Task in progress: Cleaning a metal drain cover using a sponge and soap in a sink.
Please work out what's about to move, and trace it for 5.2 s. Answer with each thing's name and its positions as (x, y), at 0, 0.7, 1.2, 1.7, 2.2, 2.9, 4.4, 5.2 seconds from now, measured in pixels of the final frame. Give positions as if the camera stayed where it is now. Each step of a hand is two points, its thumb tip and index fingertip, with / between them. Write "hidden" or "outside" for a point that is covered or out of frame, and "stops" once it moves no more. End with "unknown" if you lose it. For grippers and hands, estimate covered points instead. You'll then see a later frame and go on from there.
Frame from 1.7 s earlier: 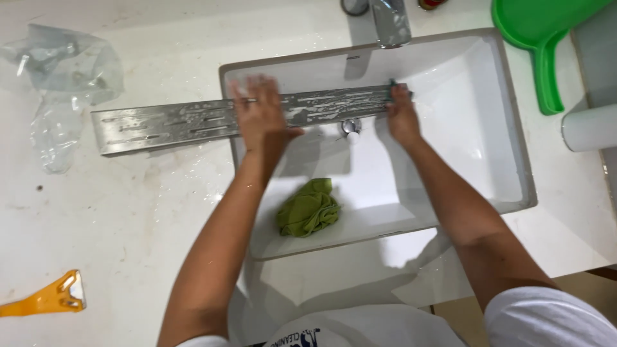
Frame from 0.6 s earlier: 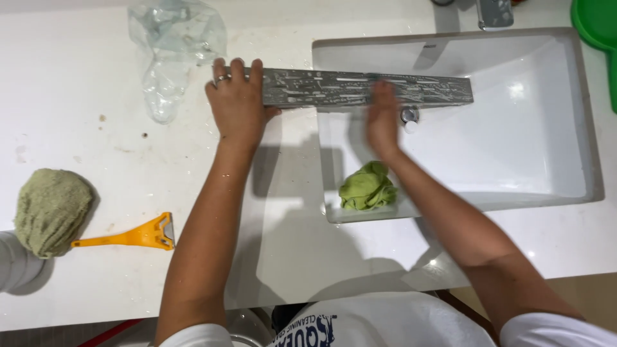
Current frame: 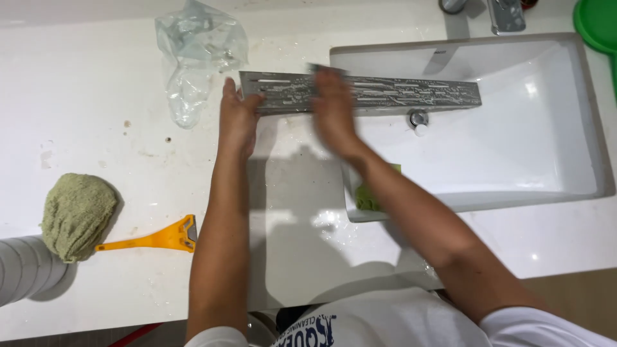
long slotted metal drain cover: (362, 93) (354, 88) (356, 87) (361, 96) (326, 87) (347, 85) stops
dark green scouring sponge: (328, 75) (285, 73) (308, 91) (408, 91) (460, 79) (483, 77) (479, 69) (477, 74)
left hand: (267, 92)/(239, 69) (252, 93)/(263, 80) (195, 74)/(264, 75) (269, 110)/(219, 64) (345, 94)/(365, 70) (361, 81)/(364, 81) stops
right hand: (317, 98)/(317, 69) (289, 91)/(278, 68) (311, 117)/(298, 91) (404, 105)/(402, 86) (485, 68)/(468, 68) (463, 91)/(467, 70) (469, 81)/(473, 68) (466, 81)/(473, 71)

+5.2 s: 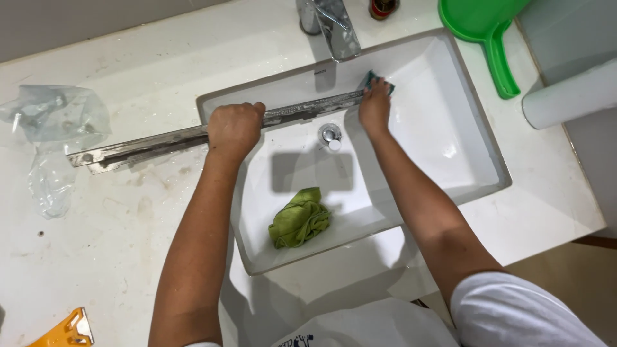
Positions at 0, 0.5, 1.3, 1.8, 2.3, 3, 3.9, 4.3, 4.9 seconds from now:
long slotted metal drain cover: (231, 128) (235, 125) (235, 122) (236, 134) (225, 130) (208, 144) (222, 132) stops
dark green scouring sponge: (377, 83) (360, 84) (274, 104) (281, 115) (301, 106) (152, 124) (104, 138) (76, 144) (79, 142)
left hand: (248, 119)/(252, 119) (248, 118)/(254, 119) (251, 118)/(252, 118) (225, 127)/(227, 128) (178, 128)/(182, 135) (89, 160)/(53, 129) (110, 147)/(107, 145) (110, 148)/(104, 130) (107, 149)/(103, 134)
right hand: (368, 91)/(374, 80) (359, 98)/(362, 82) (274, 124)/(274, 98) (274, 131)/(272, 107) (293, 119)/(285, 96) (157, 148)/(136, 122) (121, 161)/(95, 138) (90, 166)/(67, 142) (95, 165)/(68, 141)

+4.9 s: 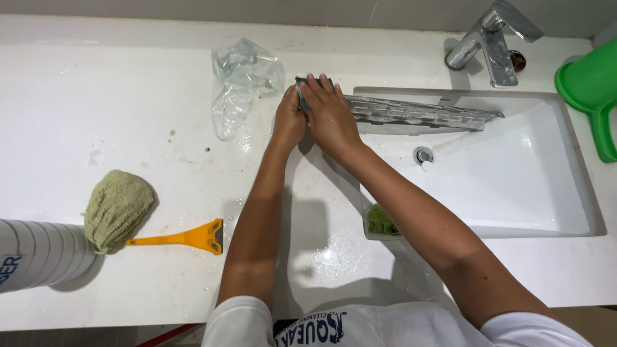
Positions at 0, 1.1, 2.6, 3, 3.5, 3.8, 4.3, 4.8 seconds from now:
long slotted metal drain cover: (399, 113) (403, 111) (404, 110) (398, 111) (395, 111) (398, 112) (398, 115) (417, 112)
dark green scouring sponge: (310, 89) (332, 96) (355, 110) (391, 107) (448, 107) (500, 114) (489, 113) (331, 103)
left hand: (303, 104)/(309, 91) (310, 103)/(313, 97) (306, 105)/(306, 101) (303, 106)/(301, 99) (301, 104)/(298, 102) (305, 104)/(301, 102) (305, 110)/(301, 106) (311, 108)/(316, 103)
right hand: (311, 108)/(303, 86) (325, 118)/(318, 91) (360, 125)/(359, 93) (390, 119)/(389, 98) (450, 118)/(451, 102) (496, 123)/(498, 105) (487, 117)/(486, 107) (329, 124)/(315, 98)

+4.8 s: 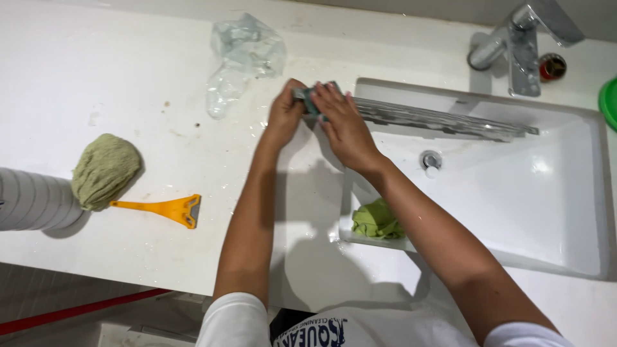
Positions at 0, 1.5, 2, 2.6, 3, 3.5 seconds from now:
long slotted metal drain cover: (415, 116) (415, 120) (419, 120) (391, 121) (377, 128) (378, 129)
dark green scouring sponge: (319, 97) (306, 94) (383, 108) (537, 122) (519, 126) (533, 129)
left hand: (303, 100)/(307, 95) (305, 103)/(312, 95) (311, 102)/(309, 102) (290, 108)/(287, 105) (285, 106)/(281, 105) (283, 110)/(280, 107)
right hand: (315, 120)/(302, 91) (308, 116)/(300, 90) (384, 124)/(378, 97) (532, 130)/(541, 117) (523, 126)/(526, 118) (541, 124)/(538, 122)

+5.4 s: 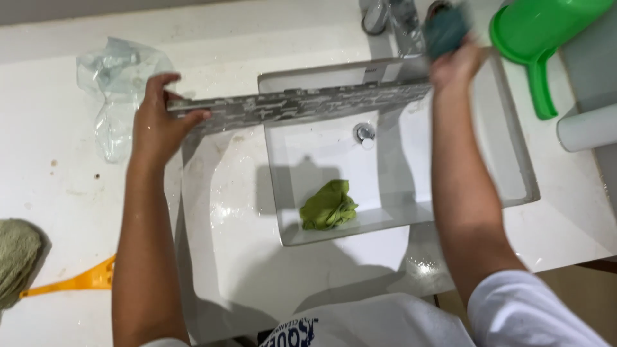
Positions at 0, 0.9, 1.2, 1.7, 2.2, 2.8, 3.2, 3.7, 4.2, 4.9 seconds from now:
long slotted metal drain cover: (304, 104) (303, 101) (303, 101) (303, 101) (314, 102) (302, 99) (310, 100) (317, 105) (316, 108) (315, 102)
dark green scouring sponge: (445, 31) (396, 61) (380, 71) (379, 73) (357, 69) (352, 80) (294, 91) (221, 101) (194, 101) (188, 101)
chrome faucet lever: hidden hidden hidden outside hidden hidden hidden hidden (395, 9) hidden
left hand: (210, 120)/(185, 85) (465, 7)/outside outside (415, 25)/outside (210, 110)/(193, 105) (207, 108)/(186, 106) (211, 110)/(193, 104) (206, 114)/(198, 100) (197, 113)/(192, 96) (201, 108)/(199, 98)
right hand: (466, 29)/(452, 19) (384, 64)/(374, 60) (389, 67)/(378, 59) (396, 63)/(386, 55) (367, 66)/(360, 54) (334, 94)/(330, 76) (287, 111)/(271, 90) (222, 123)/(198, 99) (194, 117)/(174, 93) (199, 111)/(187, 85)

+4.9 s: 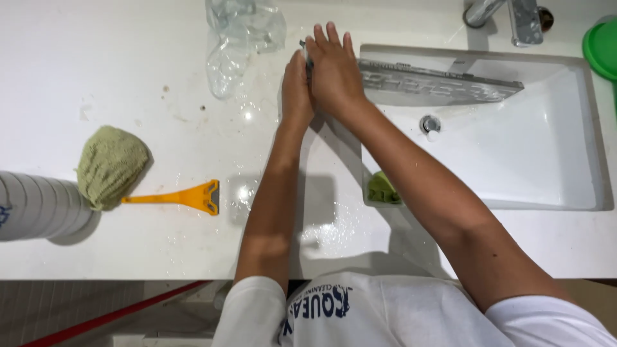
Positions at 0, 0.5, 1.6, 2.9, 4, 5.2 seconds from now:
long slotted metal drain cover: (413, 81) (412, 81) (411, 84) (402, 83) (397, 82) (391, 86)
dark green scouring sponge: (308, 56) (351, 53) (417, 68) (429, 75) (468, 70) (528, 77)
left hand: (314, 65)/(314, 56) (323, 70)/(312, 61) (324, 62)/(316, 63) (312, 56)/(308, 71) (308, 60)/(301, 63) (415, 89)/(410, 75)
right hand: (317, 67)/(311, 41) (343, 76)/(334, 47) (396, 80)/(394, 58) (418, 88)/(412, 66) (464, 94)/(464, 69) (513, 83)/(521, 72)

